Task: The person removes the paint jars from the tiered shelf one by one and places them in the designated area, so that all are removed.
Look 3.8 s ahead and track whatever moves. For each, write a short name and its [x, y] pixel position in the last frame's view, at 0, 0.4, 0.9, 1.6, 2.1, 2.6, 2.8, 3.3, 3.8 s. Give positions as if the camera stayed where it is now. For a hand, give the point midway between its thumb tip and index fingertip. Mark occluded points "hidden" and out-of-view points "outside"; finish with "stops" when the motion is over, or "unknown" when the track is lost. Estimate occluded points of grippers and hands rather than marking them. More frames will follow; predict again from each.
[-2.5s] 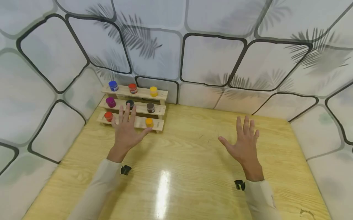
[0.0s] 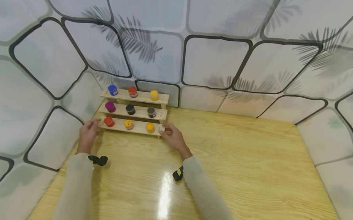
wooden three-tier shelf: [134, 112] [134, 112] [135, 113] [142, 116] [151, 118] [163, 120] [168, 120] [181, 121] [192, 122]
left hand: [100, 120] [101, 122] [103, 123] [111, 127] [120, 130] [131, 131] [135, 131] [149, 132] [159, 133]
right hand: [161, 127] [161, 129] [163, 131] [171, 134] [180, 137] [194, 139] [198, 139] [212, 140] [222, 140]

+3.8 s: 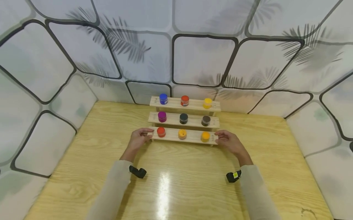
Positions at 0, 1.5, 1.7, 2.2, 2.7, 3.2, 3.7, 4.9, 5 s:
yellow paint jar: [207, 103] [207, 103] [207, 103] [207, 103] [207, 103] [212, 103] [215, 102] [240, 118] [240, 119]
right hand: [215, 137] [222, 137] [225, 133] [227, 115] [220, 103] [213, 102] [216, 101] [241, 117] [241, 119]

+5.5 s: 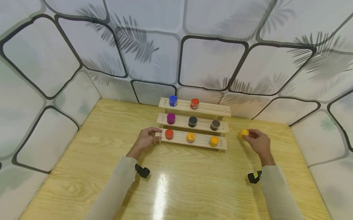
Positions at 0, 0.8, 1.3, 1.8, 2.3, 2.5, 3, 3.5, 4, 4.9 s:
red paint jar: [195, 103] [195, 103] [195, 103] [195, 103] [195, 103] [195, 103] [195, 103] [195, 103] [195, 103] [202, 101]
right hand: [245, 133] [243, 137] [244, 136] [246, 126] [239, 112] [234, 108] [216, 102] [200, 99] [195, 102] [201, 100]

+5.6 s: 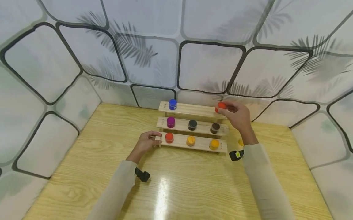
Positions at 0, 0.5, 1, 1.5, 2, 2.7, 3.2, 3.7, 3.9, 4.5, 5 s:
red paint jar: [221, 108] [231, 114] [245, 120] [252, 126] [256, 133] [254, 140] [253, 141] stops
right hand: [220, 106] [232, 113] [245, 119] [253, 125] [256, 131] [255, 138] [252, 140] [251, 140] [252, 140] [253, 128] [244, 116]

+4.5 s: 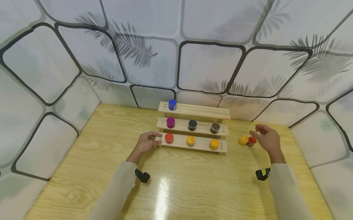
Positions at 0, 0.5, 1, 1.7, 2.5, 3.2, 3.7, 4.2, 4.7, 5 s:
blue paint jar: [173, 105] [173, 105] [173, 105] [173, 105] [173, 105] [173, 105] [173, 103] [179, 100] [197, 102] [207, 101]
right hand: [252, 128] [244, 116] [227, 104] [201, 95] [179, 100] [173, 104] [173, 103] [179, 100] [198, 102] [208, 101]

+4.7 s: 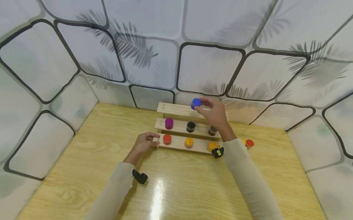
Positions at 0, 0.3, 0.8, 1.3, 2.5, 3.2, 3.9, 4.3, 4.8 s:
blue paint jar: [196, 104] [206, 103] [218, 105] [228, 112] [247, 126] [256, 133] [260, 141] [258, 144] [257, 144]
right hand: [197, 104] [207, 103] [218, 104] [228, 111] [248, 126] [257, 133] [260, 141] [258, 144] [256, 145]

